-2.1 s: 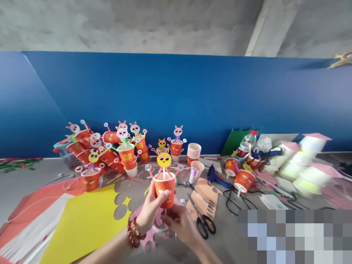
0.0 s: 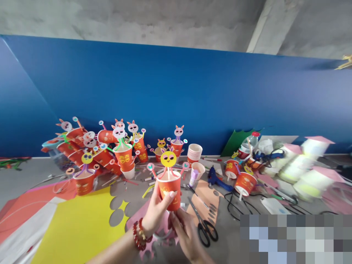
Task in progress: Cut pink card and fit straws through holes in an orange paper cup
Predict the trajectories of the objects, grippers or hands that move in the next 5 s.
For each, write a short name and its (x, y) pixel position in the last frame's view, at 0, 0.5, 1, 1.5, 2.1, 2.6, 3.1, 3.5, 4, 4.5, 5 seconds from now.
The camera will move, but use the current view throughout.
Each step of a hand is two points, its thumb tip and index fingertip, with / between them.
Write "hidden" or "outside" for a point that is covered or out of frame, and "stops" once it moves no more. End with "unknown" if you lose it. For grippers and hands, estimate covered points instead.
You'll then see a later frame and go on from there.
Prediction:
orange paper cup puppet with yellow bunny face: (170, 191) (159, 180) (167, 190) (157, 180) (166, 191) (165, 188) (153, 176) (166, 189) (168, 195) (169, 191) (163, 181)
left hand: (173, 189)/(166, 172) (161, 180)/(155, 165) (171, 188)/(165, 173) (158, 179)/(153, 166) (171, 190)/(166, 175) (167, 185)/(163, 173) (154, 175)/(152, 165) (170, 189)/(167, 176) (162, 189)/(175, 192) (170, 193)/(167, 176) (168, 189)/(160, 169)
right hand: (171, 212)/(170, 227) (169, 215)/(172, 231) (171, 212)/(171, 227) (167, 215)/(168, 231) (170, 212)/(170, 224) (168, 212)/(169, 227) (165, 215)/(166, 232) (169, 211)/(169, 223) (181, 209)/(178, 208) (181, 190)/(181, 184) (174, 175)/(175, 178)

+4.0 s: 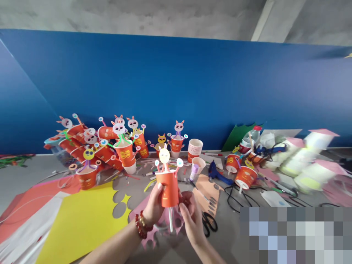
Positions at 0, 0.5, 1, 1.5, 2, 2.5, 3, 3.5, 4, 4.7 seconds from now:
orange paper cup puppet with yellow bunny face: (168, 188) (169, 185) (163, 176) (155, 169) (155, 170) (162, 170) (96, 182) (105, 198) (110, 195) (110, 195)
left hand: (162, 183)/(175, 185) (171, 187)/(167, 170) (168, 183)/(161, 164) (150, 164)/(162, 167) (150, 165)/(164, 169) (163, 176)/(158, 159) (95, 182)/(95, 178) (107, 191)/(103, 193) (103, 192)/(95, 195) (169, 234)/(172, 203)
right hand: (181, 202)/(179, 201) (181, 184)/(181, 179) (174, 169)/(174, 172) (167, 178)/(174, 187) (161, 186)/(167, 191) (168, 182)/(166, 170) (169, 177)/(167, 172) (171, 187)/(168, 182) (191, 179)/(185, 173) (179, 209)/(175, 198)

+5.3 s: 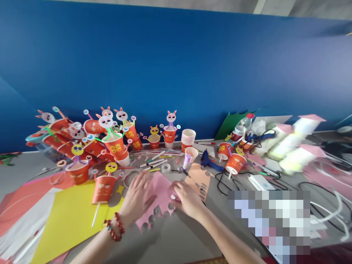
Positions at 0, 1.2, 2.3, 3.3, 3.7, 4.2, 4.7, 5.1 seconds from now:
pink card with circular cutouts: (158, 198) (157, 204) (158, 203) (153, 201) (152, 203) stops
left hand: (154, 193)/(154, 177) (163, 232)/(165, 200) (153, 196)/(156, 184) (150, 238)/(163, 215) (125, 257)/outside outside/(153, 250) (127, 246)/(133, 241) (135, 194)/(145, 178)

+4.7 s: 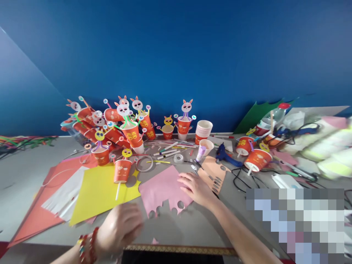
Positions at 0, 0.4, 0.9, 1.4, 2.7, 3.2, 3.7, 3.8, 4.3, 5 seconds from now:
orange paper cup puppet with yellow bunny face: (123, 170) (123, 170) (123, 170) (123, 170) (154, 186) (172, 187) (167, 179) (167, 178) (161, 173) (163, 179)
pink card with circular cutouts: (164, 189) (165, 190) (168, 195) (166, 193) (155, 198) stops
yellow card with circular cutouts: (103, 191) (103, 191) (103, 191) hidden (93, 194) stops
left hand: (142, 220)/(148, 218) (149, 179)/(158, 165) (141, 204)/(150, 190) unknown
right hand: (183, 187)/(178, 182) (184, 187)/(178, 183) (184, 186)/(177, 183) (184, 185)/(177, 182) (174, 200)/(171, 183) (176, 196)/(173, 185) (170, 207)/(169, 209) (168, 206)/(169, 214) (167, 212)/(169, 224) (171, 212)/(173, 223)

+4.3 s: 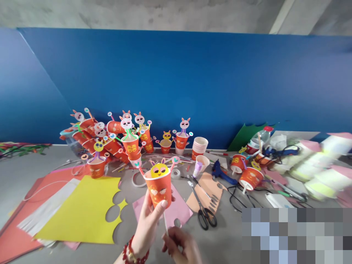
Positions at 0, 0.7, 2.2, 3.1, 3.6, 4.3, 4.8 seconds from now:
orange paper cup puppet with yellow bunny face: (159, 188) (161, 195) (174, 210) (157, 193) (155, 192) (154, 191) (165, 202)
left hand: (165, 198)/(163, 188) (167, 205)/(165, 192) (179, 228)/(175, 199) (162, 203)/(160, 189) (160, 204)/(158, 190) (159, 201)/(157, 188) (171, 214)/(170, 203)
right hand: (164, 233)/(164, 248) (167, 233)/(169, 247) (176, 184)/(178, 186) (162, 233)/(167, 247) (163, 239)/(168, 252) (162, 241)/(167, 256) (167, 229)/(168, 243)

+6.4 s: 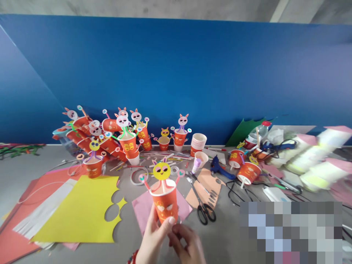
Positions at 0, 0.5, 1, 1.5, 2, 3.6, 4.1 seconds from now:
orange paper cup puppet with yellow bunny face: (165, 202) (173, 199) (175, 199) (176, 202) (180, 199) outside (343, 153)
left hand: (171, 214)/(168, 198) (180, 226)/(176, 203) (175, 217)/(177, 210) (175, 219)/(179, 210) (176, 215)/(180, 211) unknown
right hand: (168, 230)/(170, 245) (176, 229)/(173, 235) (176, 226)/(175, 236) (177, 227)/(177, 236) (186, 216)/(184, 200) (320, 229)/(315, 221) (326, 166)/(311, 169)

